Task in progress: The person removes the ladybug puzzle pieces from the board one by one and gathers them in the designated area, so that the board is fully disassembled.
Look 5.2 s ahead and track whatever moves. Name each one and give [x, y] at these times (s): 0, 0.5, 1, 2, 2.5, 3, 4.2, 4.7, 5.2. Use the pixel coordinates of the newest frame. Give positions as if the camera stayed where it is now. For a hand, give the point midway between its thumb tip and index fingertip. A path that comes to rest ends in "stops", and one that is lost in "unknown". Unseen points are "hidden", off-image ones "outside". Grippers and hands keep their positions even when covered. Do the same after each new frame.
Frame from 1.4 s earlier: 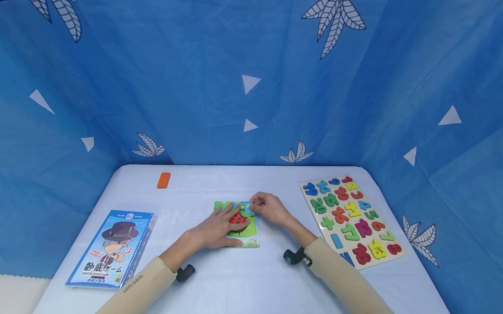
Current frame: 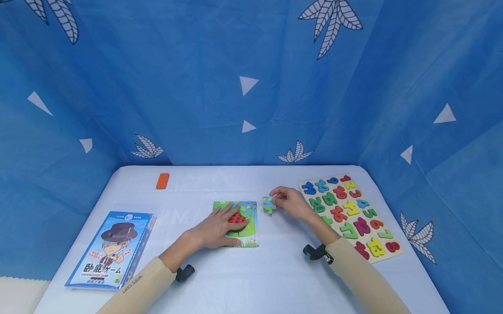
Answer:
blue and green corner puzzle piece: [269, 204] [279, 205] [287, 205] [292, 206] stops
right hand: [271, 199] [282, 200] [289, 201] [293, 201] [293, 202] [292, 203] [292, 203] [268, 208] [241, 217]

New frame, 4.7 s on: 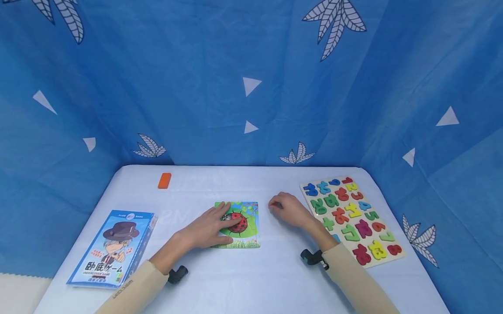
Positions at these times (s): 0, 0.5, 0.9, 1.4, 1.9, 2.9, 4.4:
right hand: [269, 209] [242, 218] [243, 215] [243, 214] [243, 213] [238, 208] [243, 203]

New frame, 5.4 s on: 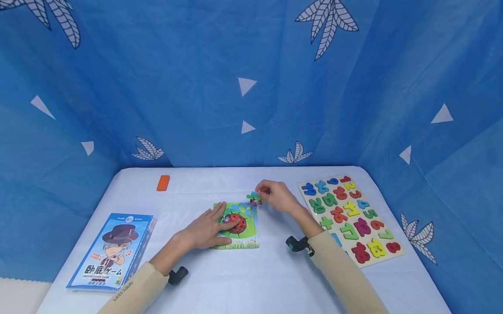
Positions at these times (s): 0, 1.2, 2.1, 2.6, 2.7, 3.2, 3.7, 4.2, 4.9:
blue, green and red edge puzzle piece: [255, 198] [275, 208] stops
right hand: [257, 195] [275, 205] stops

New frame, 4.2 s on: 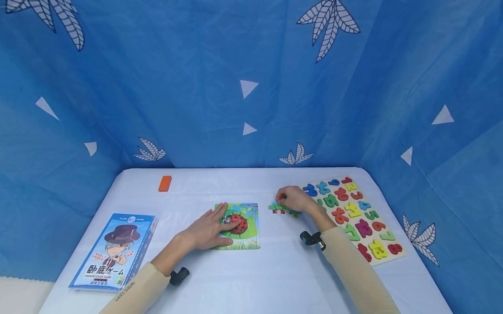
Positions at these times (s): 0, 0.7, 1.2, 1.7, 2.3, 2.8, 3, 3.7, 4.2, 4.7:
right hand: [278, 204] [278, 205] [278, 205] [278, 204] [277, 204] [275, 203] [268, 204] [236, 222] [232, 222] [231, 221]

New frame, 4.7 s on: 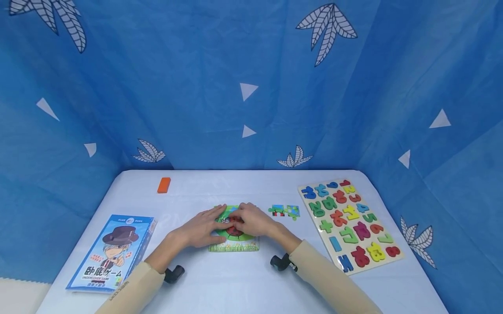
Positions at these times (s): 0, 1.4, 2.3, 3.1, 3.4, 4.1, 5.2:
green corner puzzle piece with ladybug head: [224, 215] [222, 215] [223, 214] [250, 207] [257, 208] [263, 210] [265, 211]
right hand: [229, 223] [225, 218] [224, 212] [249, 202] [256, 202] [261, 205] [261, 207]

